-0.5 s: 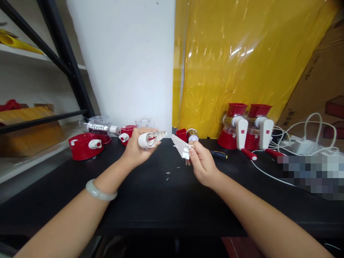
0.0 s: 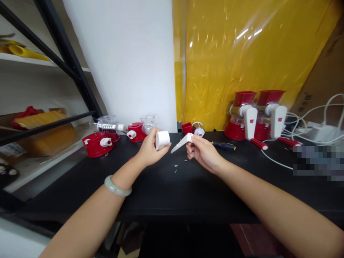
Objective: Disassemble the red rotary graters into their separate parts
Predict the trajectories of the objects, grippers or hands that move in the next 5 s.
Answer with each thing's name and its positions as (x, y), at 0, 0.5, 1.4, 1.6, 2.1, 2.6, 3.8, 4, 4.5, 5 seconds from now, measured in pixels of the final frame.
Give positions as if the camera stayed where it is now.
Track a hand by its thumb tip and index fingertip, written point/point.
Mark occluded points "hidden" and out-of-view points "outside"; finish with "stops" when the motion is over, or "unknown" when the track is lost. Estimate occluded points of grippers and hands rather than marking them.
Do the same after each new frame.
white crank handle with red grip: (161, 140) (161, 144) (139, 152) (139, 153) (140, 153) (152, 135) (171, 152) (171, 154) (174, 150) (165, 140)
white crank cover strip: (182, 143) (181, 141) (144, 159) (145, 161) (145, 161) (152, 154) stops
small red latch: hidden hidden hidden hidden hidden hidden (176, 154) (177, 155) (171, 147) (165, 140)
left hand: (169, 146)/(162, 139) (173, 154)/(164, 144) (147, 160)/(146, 154) (146, 161)/(145, 155) (145, 162)/(144, 156) (164, 142)/(156, 134) (184, 173)/(177, 149) (185, 173)/(178, 150) (184, 160)/(177, 146) (178, 150)/(165, 129)
right hand: (190, 137)/(190, 145) (188, 138)/(187, 146) (182, 146)/(184, 152) (182, 146)/(184, 152) (181, 147)/(184, 153) (180, 149)/(182, 153) (177, 158)/(177, 156) (178, 159)/(177, 159) (182, 155)/(180, 156) (181, 150)/(178, 144)

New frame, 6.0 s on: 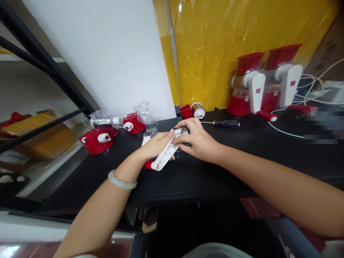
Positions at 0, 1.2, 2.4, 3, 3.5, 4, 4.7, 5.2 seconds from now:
white crank handle with red grip: (166, 153) (164, 157) (164, 144) (169, 150) stops
small red latch: hidden hidden (171, 137) (177, 144) (177, 144) (181, 144) (179, 145) hidden
left hand: (176, 130)/(178, 146) (178, 135)/(178, 153) (172, 134)/(174, 136) (179, 144)/(180, 140) (181, 144)/(182, 140) (182, 145)/(182, 144) (180, 145)/(180, 147) (179, 145)/(180, 147)
right hand: (179, 145)/(174, 145) (176, 149)/(174, 150) (185, 149)/(184, 149) (180, 141)/(180, 130) (178, 146)/(177, 137) (180, 146)/(179, 138) stops

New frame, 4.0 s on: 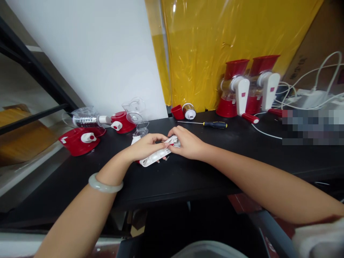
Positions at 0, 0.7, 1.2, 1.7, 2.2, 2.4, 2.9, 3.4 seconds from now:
white crank handle with red grip: (158, 153) (159, 153) (158, 154) (158, 154) (158, 155) (158, 155) (139, 141) hidden
small red latch: (170, 145) (169, 146) hidden hidden hidden hidden (166, 152) (166, 152)
left hand: (171, 146)/(172, 145) (169, 146)/(170, 148) (169, 146)/(170, 148) (169, 146)/(170, 147) (170, 148)/(171, 150) (170, 147)/(172, 148) (147, 132)/(150, 135) unknown
right hand: (170, 147)/(169, 139) (173, 147)/(169, 140) (172, 146)/(169, 141) (170, 148)/(168, 142) (171, 148)/(170, 143) (171, 147)/(170, 141) (171, 131)/(171, 125) (169, 140)/(168, 132)

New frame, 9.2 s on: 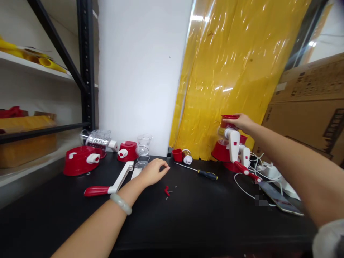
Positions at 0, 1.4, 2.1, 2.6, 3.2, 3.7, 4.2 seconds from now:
red rotary grater with crank: (227, 144) (198, 172) stops
red food pusher: (229, 121) (202, 144) (200, 146) (201, 145) (201, 145) (199, 145) (210, 117)
black and yellow screwdriver: (203, 173) (203, 173) (203, 173) (219, 178) (238, 191) (233, 192) (233, 192)
right hand: (223, 121)/(229, 119) (198, 143)/(204, 138) (201, 142)/(200, 138) (213, 182)/(212, 178) (233, 184)/(238, 185) (201, 145)/(201, 148) (213, 115)/(213, 119)

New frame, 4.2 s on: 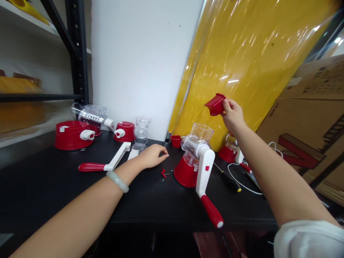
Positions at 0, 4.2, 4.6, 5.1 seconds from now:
red rotary grater with crank: (193, 160) (193, 160) (196, 158) (205, 159)
red food pusher: (216, 105) (178, 143) stops
left hand: (168, 155)/(167, 156) (169, 160)/(170, 154) (187, 166)/(187, 152) (206, 163)/(199, 147)

